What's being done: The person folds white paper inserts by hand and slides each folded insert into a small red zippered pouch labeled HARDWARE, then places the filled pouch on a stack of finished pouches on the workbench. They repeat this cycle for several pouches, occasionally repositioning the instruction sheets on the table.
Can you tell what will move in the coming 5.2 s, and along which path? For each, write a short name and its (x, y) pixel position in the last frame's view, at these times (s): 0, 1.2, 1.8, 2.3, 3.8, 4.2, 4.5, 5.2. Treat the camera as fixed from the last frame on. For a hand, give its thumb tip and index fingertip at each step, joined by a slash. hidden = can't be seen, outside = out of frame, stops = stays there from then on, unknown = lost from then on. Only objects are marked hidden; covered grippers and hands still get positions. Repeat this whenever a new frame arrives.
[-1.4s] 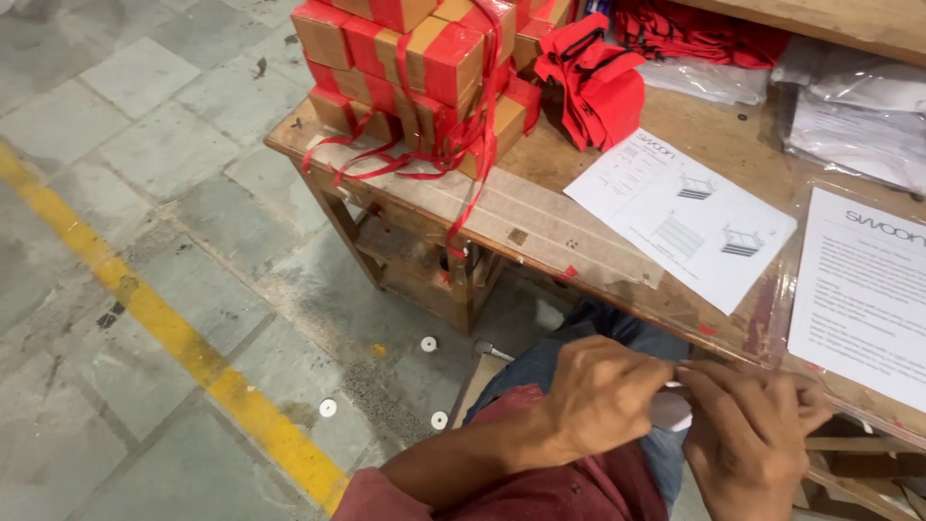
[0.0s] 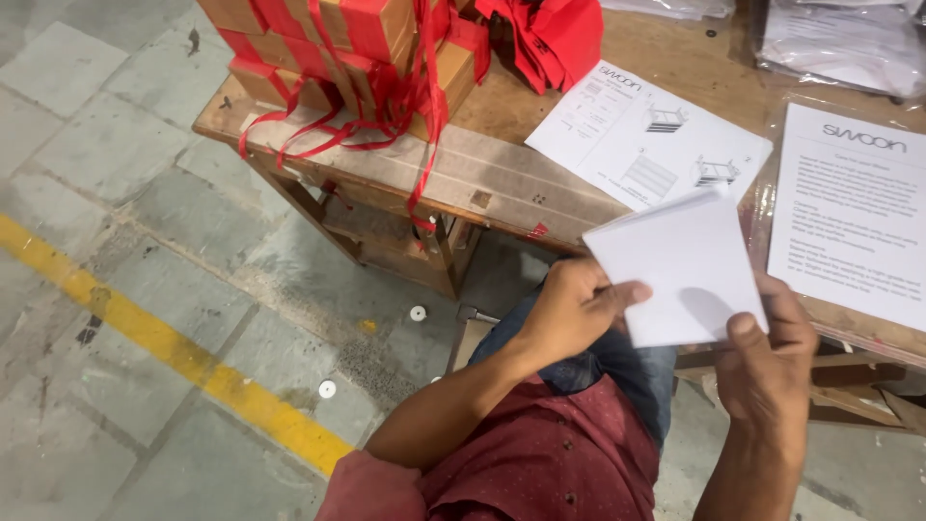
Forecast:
folded white paper insert: (677, 271) (752, 224) (757, 255) (664, 233) (660, 247) (655, 253) (655, 243) (654, 246)
red HARDWARE zippered pouch: (566, 35) hidden (666, 65) (652, 52) (663, 47) (654, 60) (656, 63) (638, 127)
right hand: (734, 305)/(735, 278) (755, 253)/(756, 242) (770, 279)/(765, 270) (691, 259)/(702, 234) (679, 238)/(677, 238) (674, 239)/(669, 251) (679, 231)/(678, 250) (659, 233)/(655, 243)

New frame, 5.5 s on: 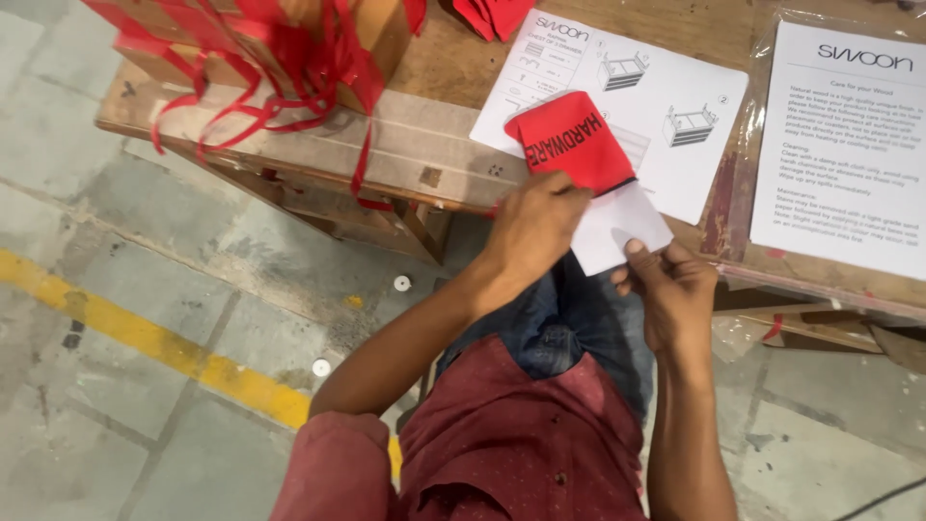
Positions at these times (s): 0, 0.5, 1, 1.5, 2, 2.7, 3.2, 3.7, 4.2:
folded white paper insert: (616, 227) (618, 215) (625, 190) (629, 190) (629, 186) (598, 198) (578, 206) (571, 201) (559, 206)
red HARDWARE zippered pouch: (570, 148) (565, 163) (558, 150) (563, 146) (563, 144) (554, 145) (554, 155) (553, 154) (548, 148)
left hand: (581, 207)/(588, 198) (590, 215)/(597, 205) (598, 198)/(598, 184) (604, 205)/(605, 181) (603, 195)/(612, 172) (629, 180)/(625, 170) (558, 231)/(553, 200) (557, 218)/(552, 187) (552, 217)/(556, 189)
right hand: (631, 240)/(626, 239) (617, 222)/(618, 235) (616, 204)/(607, 205) (611, 207)/(603, 213) (610, 210)/(603, 190) (598, 209)/(586, 211) (589, 199)/(582, 215) (584, 183)/(584, 208) (581, 189)/(594, 198)

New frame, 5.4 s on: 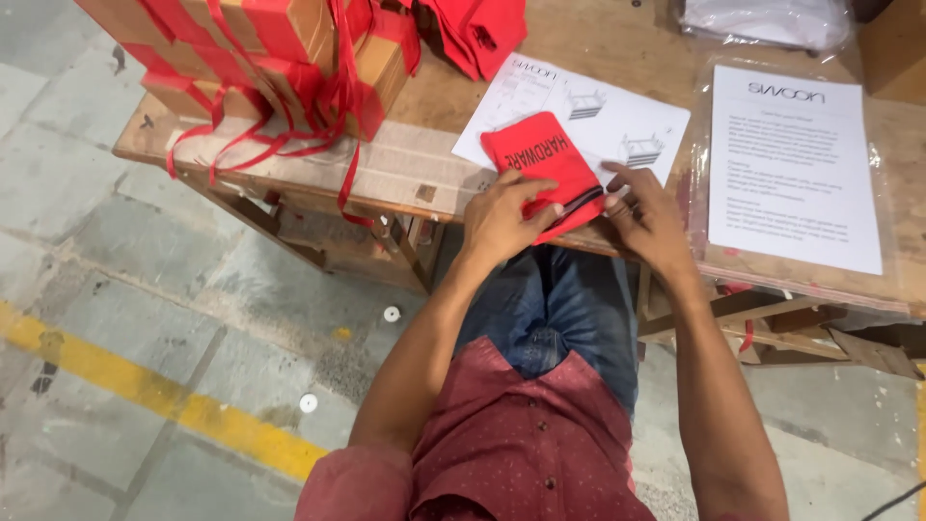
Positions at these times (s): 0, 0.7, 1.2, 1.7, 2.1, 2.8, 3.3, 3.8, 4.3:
left hand: (559, 213)/(552, 183) (558, 234)/(552, 220) (560, 241)/(554, 225) (569, 244)/(561, 223) (568, 240)/(547, 224) (565, 236)/(562, 188) (564, 233)/(560, 188) (558, 232)/(558, 194) (555, 224)/(555, 201)
right hand: (609, 197)/(614, 168) (602, 214)/(608, 210) (604, 208)/(606, 186) (609, 204)/(610, 199) (609, 207)/(611, 201) (601, 219)/(598, 185) (595, 215)/(600, 186) (596, 211)/(610, 178) (602, 199)/(609, 179)

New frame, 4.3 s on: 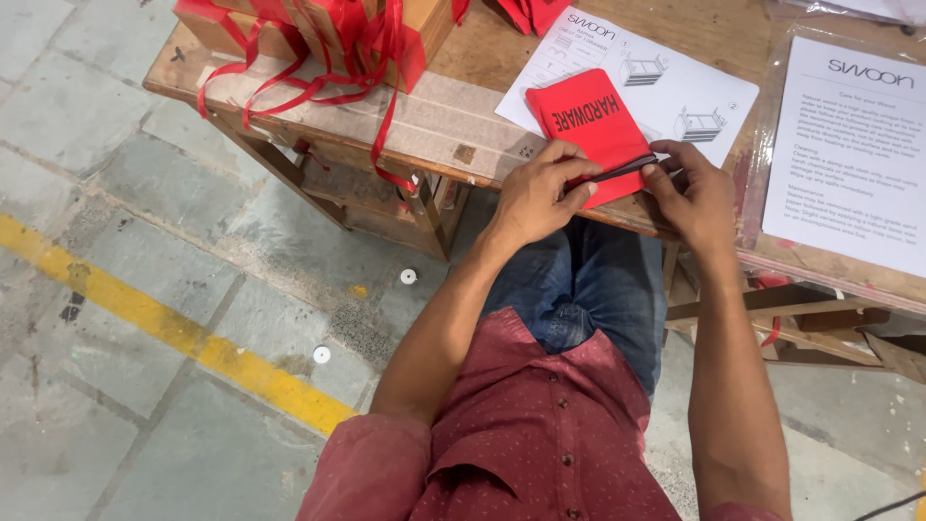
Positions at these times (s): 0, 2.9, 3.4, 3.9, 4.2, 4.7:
red HARDWARE zippered pouch: (590, 132) hidden (409, 27) stops
red HARDWARE zippered pouch: (532, 12) hidden hidden (614, 58) (607, 55) (577, 132)
right hand: (648, 168)/(657, 146) (640, 171)/(640, 168) (641, 162)/(642, 148) (595, 159)/(659, 86) (619, 131)/(610, 112) (600, 152)/(605, 119)

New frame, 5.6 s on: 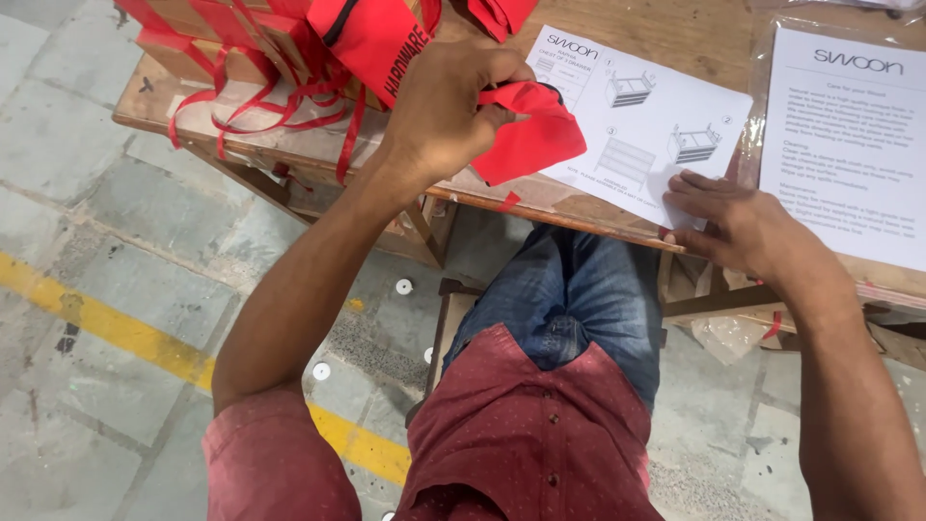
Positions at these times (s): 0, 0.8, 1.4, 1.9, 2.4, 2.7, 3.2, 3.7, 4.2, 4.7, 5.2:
red HARDWARE zippered pouch: (527, 133) (533, 132) (639, 112) (624, 126) stops
assembly diagram sheet: (629, 130) (648, 133) (815, 83) (656, 117) (566, 200) (563, 207) (553, 206) (574, 219) (570, 191) (565, 165) (548, 207)
wood care text sheet: (848, 142) (848, 142) (848, 142) (848, 142) (848, 142) (848, 142) (864, 133) (900, 80) (562, 227) (605, 269) (723, 236)
left hand: (511, 114)/(524, 80) (509, 110)/(530, 81) (611, 110)/(634, 97) (610, 226)/(590, 150) (532, 240)/(516, 200) (534, 244)/(519, 200) (533, 244)/(526, 206) (528, 246)/(460, 181) (523, 239)/(529, 228) (547, 263)/(545, 245) (529, 251)/(529, 240)
right hand: (675, 237)/(671, 196) (731, 173)/(733, 162) (922, 125)/(915, 115) (696, 255)/(704, 243) (776, 186)/(813, 175) (762, 176)/(797, 183) (784, 173)/(792, 167) (779, 176)/(771, 157) (571, 303)/(554, 279) (679, 248)/(719, 230) (826, 279)/(822, 312)

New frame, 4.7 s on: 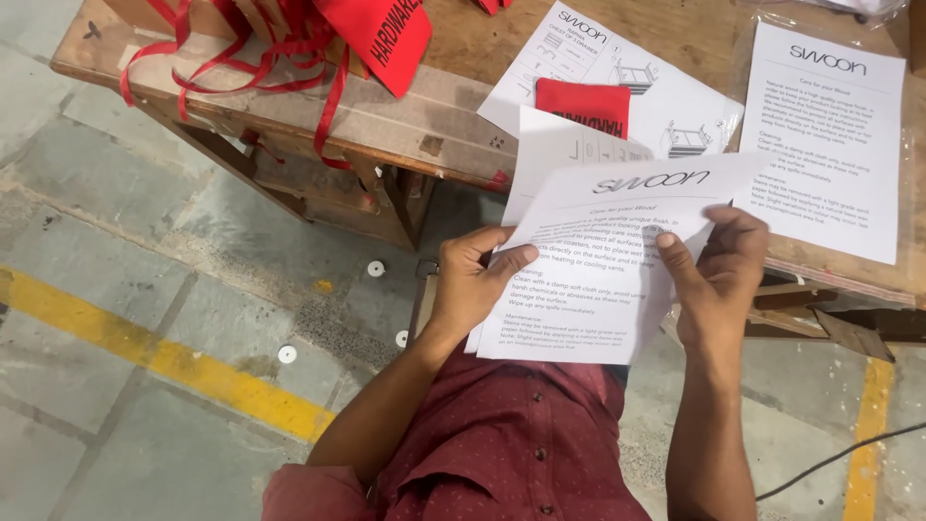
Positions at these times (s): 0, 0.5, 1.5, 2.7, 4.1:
assembly diagram sheet: (564, 148) (547, 192) (640, 249) outside (916, 150)
wood care text sheet: (615, 258) (724, 223) hidden hidden hidden
left hand: (536, 250)/(533, 232) (520, 238)/(520, 227) (561, 258)/(536, 212) (787, 83)/(786, 40) (784, 84)/(783, 42)
right hand: (666, 239)/(706, 222) (803, 272)/(797, 305) (739, 282)/(718, 263) unknown

